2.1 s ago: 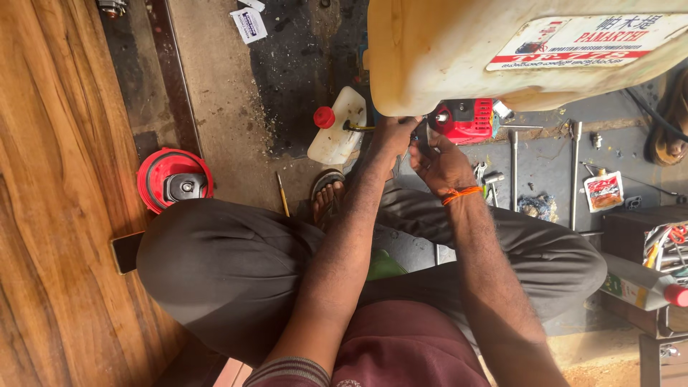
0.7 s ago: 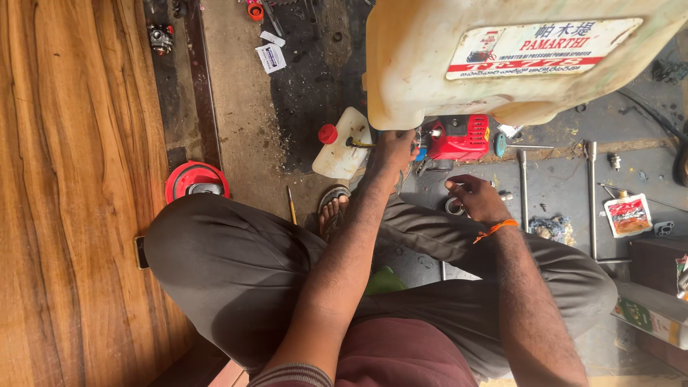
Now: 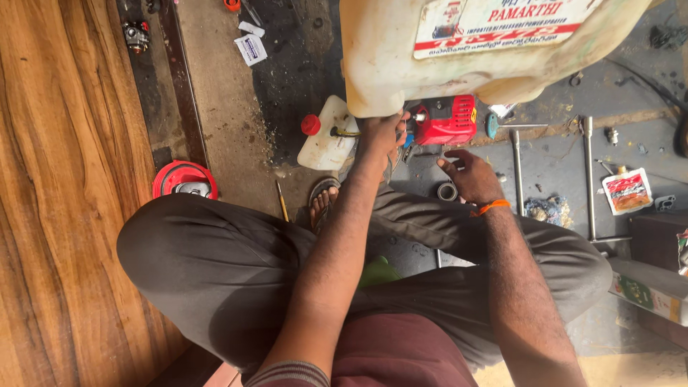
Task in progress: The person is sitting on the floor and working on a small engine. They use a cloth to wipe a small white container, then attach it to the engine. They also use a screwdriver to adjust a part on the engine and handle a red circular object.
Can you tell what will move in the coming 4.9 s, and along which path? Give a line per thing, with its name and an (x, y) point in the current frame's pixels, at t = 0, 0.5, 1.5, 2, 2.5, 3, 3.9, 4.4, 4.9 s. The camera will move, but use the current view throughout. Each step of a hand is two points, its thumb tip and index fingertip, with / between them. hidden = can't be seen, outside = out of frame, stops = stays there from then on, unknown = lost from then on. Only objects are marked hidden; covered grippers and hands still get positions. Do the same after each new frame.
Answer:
left hand: (403, 107)/(408, 113) (402, 102)/(408, 112) (400, 109)/(407, 110) (407, 121)/(407, 127) (398, 112)/(402, 121) (395, 109)/(399, 115) (386, 109)/(384, 117) (394, 102)/(386, 102) (396, 91)/(373, 71)
right hand: (441, 164)/(450, 159) (441, 164)/(451, 157) (438, 166)/(450, 157) (437, 167)/(447, 158) (427, 154)/(435, 140) (407, 126)/(411, 107) (397, 121)/(462, 94) (394, 114)/(456, 88) (398, 109)/(448, 91)

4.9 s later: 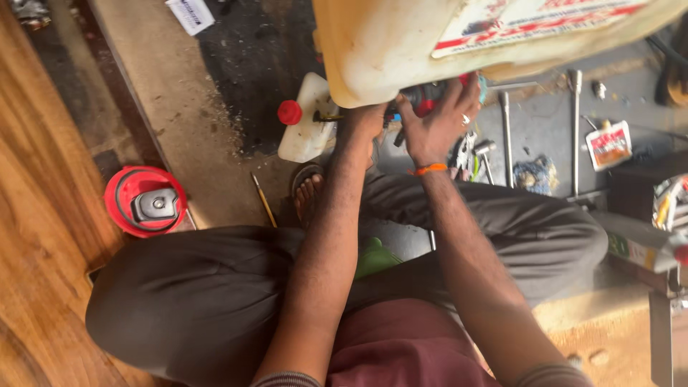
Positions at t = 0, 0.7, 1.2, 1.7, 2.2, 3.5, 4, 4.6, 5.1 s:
small T-handle socket wrench: (487, 161) (487, 161) (485, 165) (496, 149) (393, 175) (409, 166) (526, 131) (484, 137) (494, 157)
left hand: (394, 77)/(362, 50) (391, 91)/(363, 70) (334, 111)/(337, 105) (317, 99)/(323, 92) (285, 94)/(292, 87) (307, 96)/(311, 94) (397, 132)/(384, 105) (410, 109)/(401, 95) (391, 132)/(388, 128)
right hand: (397, 98)/(453, 75) (396, 109)/(455, 62) (471, 189)/(488, 184) (488, 190)/(472, 191) (438, 204)/(437, 192) (473, 189)/(460, 168) (531, 172)/(536, 170) (480, 163)/(487, 154) (610, 198)/(622, 184)

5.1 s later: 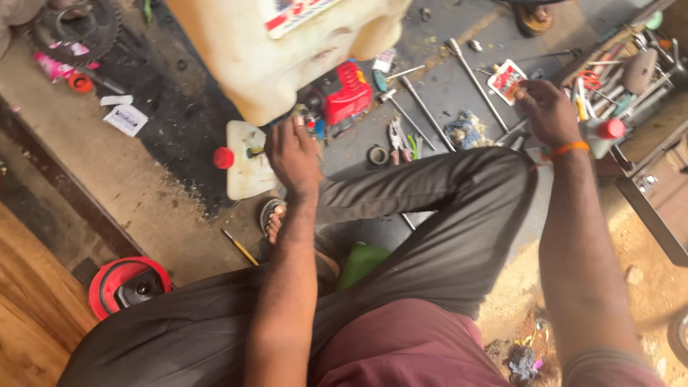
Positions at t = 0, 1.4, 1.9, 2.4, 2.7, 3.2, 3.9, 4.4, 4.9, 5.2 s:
small white fuel tank with red cap: (246, 160) (246, 160) (246, 160) (246, 160) (256, 153) (263, 171) (258, 170) (262, 161) (265, 158) (256, 158)
dirty blue and white rag: (467, 131) (323, 80) (387, 87) (464, 105) (396, 152) (289, 162) (298, 177) (287, 170) (290, 166) (325, 156)
right hand: (500, 100)/(507, 88) (315, 82)/(325, 68) (399, 75)/(381, 66) (454, 85)/(460, 86) (384, 122)/(388, 136) (289, 169)/(286, 148) (298, 179)/(288, 158) (292, 193)/(274, 164) (288, 173)/(279, 163) (324, 132)/(310, 137)

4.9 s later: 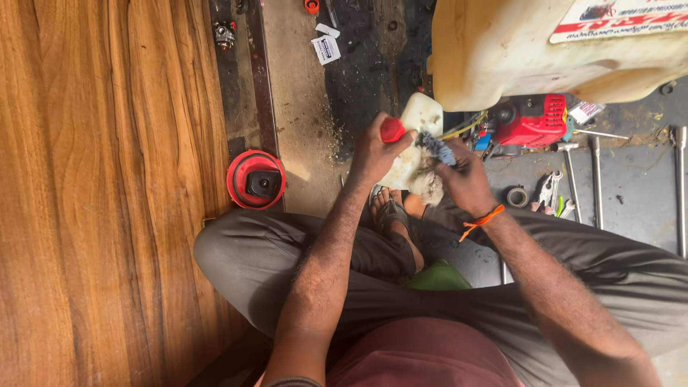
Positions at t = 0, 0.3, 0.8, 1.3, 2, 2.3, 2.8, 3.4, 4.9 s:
small white fuel tank with red cap: (414, 141) (406, 137) (406, 144) (400, 166) (402, 149) (392, 141) (399, 130) (401, 142) (404, 153)
dirty blue and white rag: (434, 161) (466, 170) (476, 160) (442, 124) (418, 125) (393, 125) (430, 144) (399, 167) (409, 153)
left hand: (414, 134)/(396, 126) (405, 131)/(390, 122) (404, 136)/(389, 132) (405, 153)/(387, 140) (404, 134)/(394, 131) (393, 131)/(382, 126) (401, 125)/(386, 109) (404, 142)/(405, 146) (401, 140)/(405, 150)
right hand: (434, 167)/(431, 154) (486, 150)/(469, 147) (480, 148)/(469, 144) (442, 139)/(450, 116) (417, 139)/(419, 118) (398, 145)/(406, 133) (420, 161)/(425, 141) (394, 194)/(402, 166) (413, 165)/(412, 147)

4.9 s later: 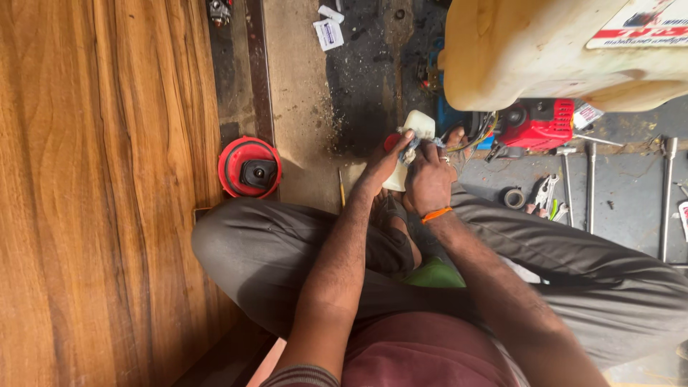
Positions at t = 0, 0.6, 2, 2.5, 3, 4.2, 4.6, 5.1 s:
dirty blue and white rag: (417, 149) (422, 123) (432, 168) (438, 173) (471, 172) (418, 182) (409, 184) (397, 202)
left hand: (410, 136)/(411, 145) (409, 138)/(410, 143) (405, 130)/(404, 144) (410, 134)/(404, 141) (406, 135)/(403, 143) (387, 131)/(391, 136) (386, 135)/(389, 139) (388, 127)/(394, 136)
right hand: (420, 162)/(420, 143) (426, 143)/(431, 124) (431, 183)/(438, 162) (448, 182)/(446, 163) (483, 173)/(475, 163) (423, 188)/(430, 172) (409, 204)/(416, 185) (404, 215)/(398, 203)

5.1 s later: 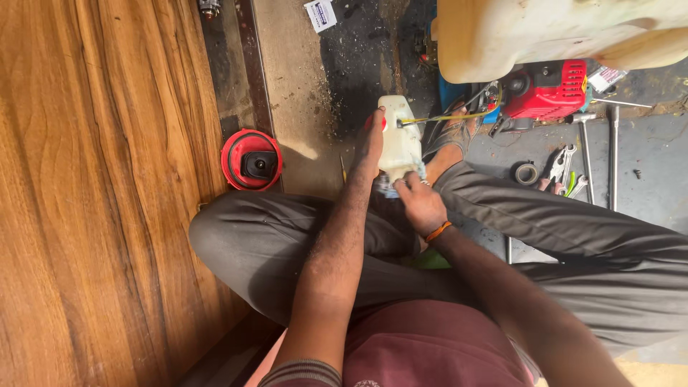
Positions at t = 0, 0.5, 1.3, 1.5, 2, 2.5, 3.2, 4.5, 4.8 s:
small white fuel tank with red cap: (399, 138) (410, 133) (412, 143) (415, 139) (416, 135) (405, 128) (486, 163) (572, 145) (581, 132)
dirty blue and white rag: (396, 185) (442, 119) (426, 99) (423, 147) (606, 151) (571, 78) (616, 179) stops
left hand: (382, 107)/(391, 116) (404, 117)/(403, 125) (414, 123)/(413, 128) (409, 119)/(409, 126) (417, 110)/(413, 122) (399, 102)/(398, 114) (480, 163)/(450, 149) (513, 102)/(521, 78) (533, 98)/(544, 85)
right hand: (405, 197)/(398, 185) (445, 141)/(444, 128) (427, 123)/(427, 102) (436, 158)/(432, 144) (618, 137)/(637, 130) (554, 101)/(573, 90) (492, 201)/(532, 151) (602, 168)/(613, 112) (613, 150)/(621, 96)

